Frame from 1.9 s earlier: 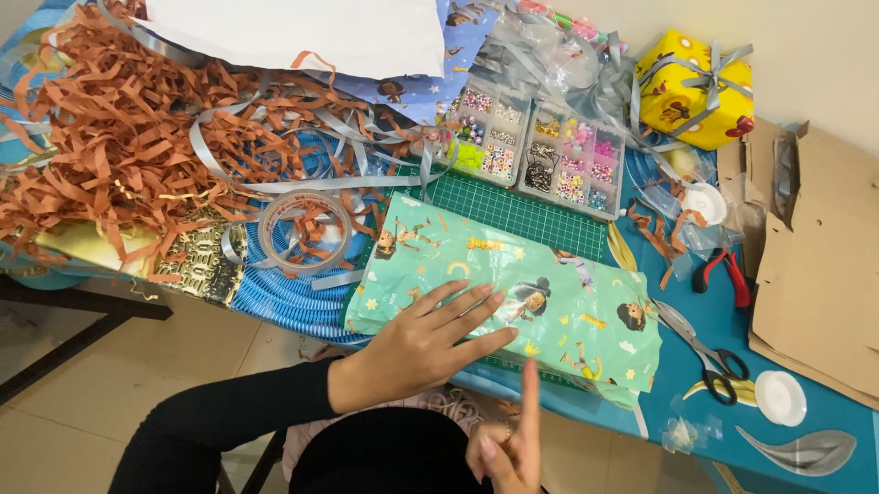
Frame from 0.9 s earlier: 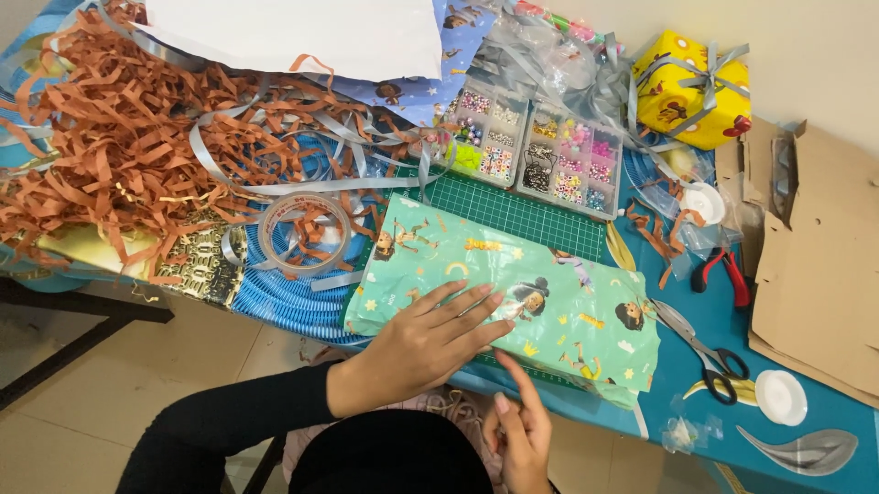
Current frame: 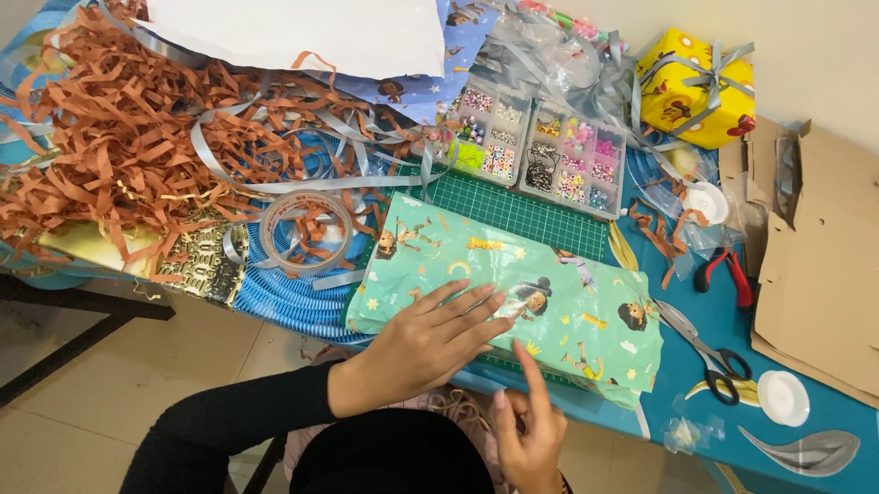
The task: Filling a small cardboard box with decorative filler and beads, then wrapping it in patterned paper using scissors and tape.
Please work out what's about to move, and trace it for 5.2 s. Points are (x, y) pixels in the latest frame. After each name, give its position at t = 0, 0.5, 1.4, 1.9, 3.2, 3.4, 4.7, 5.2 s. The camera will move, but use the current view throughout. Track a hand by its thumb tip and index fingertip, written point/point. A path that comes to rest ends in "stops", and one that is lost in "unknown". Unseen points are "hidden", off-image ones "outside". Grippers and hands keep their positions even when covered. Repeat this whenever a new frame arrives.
box wrapped in mint green patterned paper: (505, 296) (508, 293) (489, 309) (504, 296) (498, 291) (495, 294) (499, 295) (511, 294)
left hand: (490, 346)/(512, 319) (477, 359)/(520, 308) (396, 464)/(417, 449) (425, 337)/(425, 330) (433, 377)/(441, 367) (440, 380)/(444, 365) (449, 424)/(444, 412) (425, 319)/(419, 281)
right hand: (509, 395)/(528, 349) (562, 397)/(555, 370) (583, 330)/(560, 316) (451, 361)/(470, 299) (454, 346)/(471, 280) (455, 347)/(459, 282) (458, 345)/(448, 290) (474, 357)/(468, 295)

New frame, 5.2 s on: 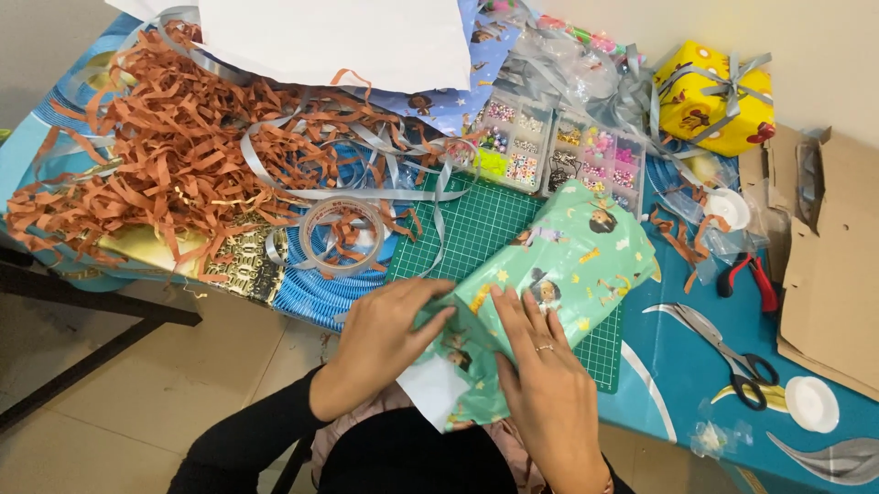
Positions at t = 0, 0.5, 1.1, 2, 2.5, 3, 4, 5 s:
box wrapped in mint green patterned paper: (538, 291) (553, 292) (545, 311) (540, 313) (539, 312) (526, 312) (520, 312) (516, 314)
left hand: (455, 315)/(449, 279) (472, 336)/(447, 335) (470, 336)/(450, 335) (494, 296)/(505, 260) (518, 319)/(534, 243) (497, 383)/(552, 268) (513, 377)/(570, 260) (529, 382)/(589, 267)
right hand: (503, 353)/(498, 291) (494, 352)/(521, 305) (571, 261)/(564, 249) (596, 251)/(590, 254) (621, 279)/(612, 273) (645, 279)/(644, 277) (609, 352)/(600, 317) (623, 340)/(615, 309)

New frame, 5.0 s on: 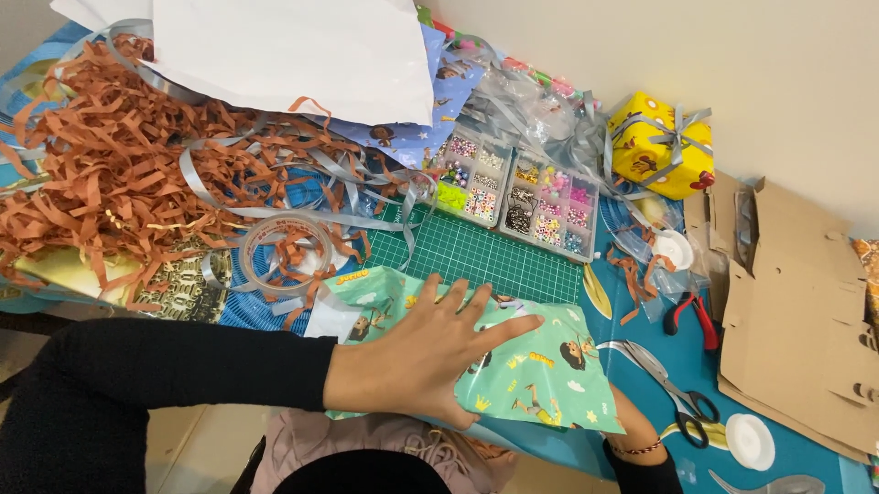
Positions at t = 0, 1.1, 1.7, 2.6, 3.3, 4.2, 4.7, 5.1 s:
box wrapped in mint green patterned paper: (474, 353) (475, 350) (448, 354) (472, 317) (469, 315) (469, 315) (469, 317) (472, 324)
left hand: (480, 432)/(541, 316) (480, 426)/(511, 305) (450, 345)/(471, 278) (433, 402)/(428, 343) (392, 404)/(373, 421) (434, 468)/(418, 447) (386, 429)/(379, 436) (381, 403)/(395, 398)
right hand: (579, 377)/(573, 345) (593, 374)/(598, 338) (518, 387)/(525, 362) (448, 413)/(462, 344) (409, 401)/(451, 336) (406, 388)/(455, 335) (391, 410)/(429, 347) (372, 472)/(394, 407)

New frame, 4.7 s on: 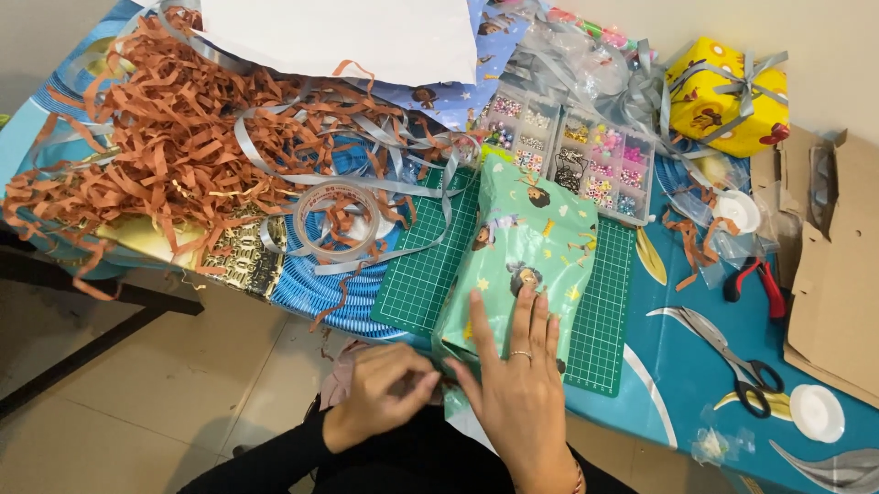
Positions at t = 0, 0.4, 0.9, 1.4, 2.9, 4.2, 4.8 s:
left hand: (439, 380)/(431, 387) (433, 356)/(447, 351) (435, 358)/(435, 358) (448, 355)/(439, 353) (466, 364)/(480, 358) (492, 380)/(494, 373) (499, 378)/(498, 374)
right hand: (442, 363)/(480, 302) (427, 418)/(447, 359) (445, 398)/(453, 388) (454, 383)/(475, 397) (471, 394)/(480, 399) (554, 392)/(568, 437) (541, 398)/(539, 422)

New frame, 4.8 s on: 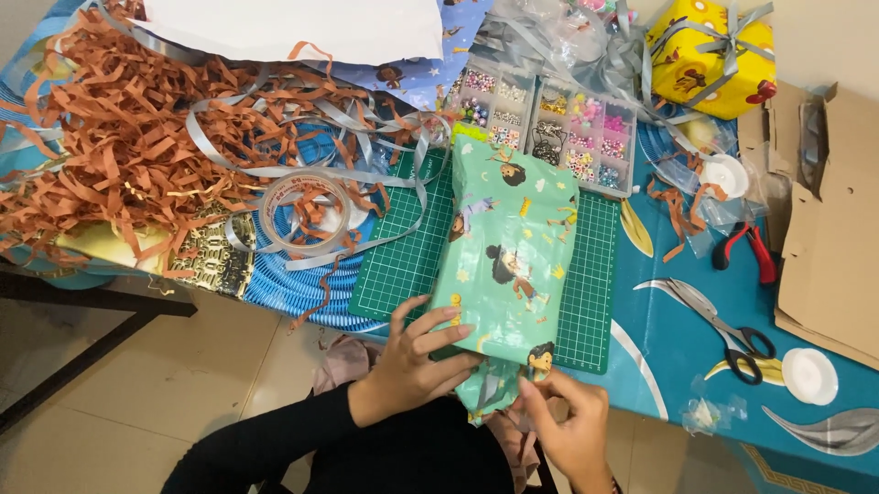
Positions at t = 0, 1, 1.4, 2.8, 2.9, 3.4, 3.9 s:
left hand: (480, 361)/(477, 358) (485, 389)/(470, 380) (481, 374)/(461, 372) (464, 367)/(462, 355) (467, 361)/(462, 352) (449, 405)/(470, 351) (456, 386)/(460, 368)
right hand: (522, 379)/(522, 402) (539, 379)/(530, 368) (526, 375)/(525, 368) (495, 369)/(490, 359) (495, 368)/(490, 358) (494, 358)/(497, 362) (518, 425)/(523, 380)

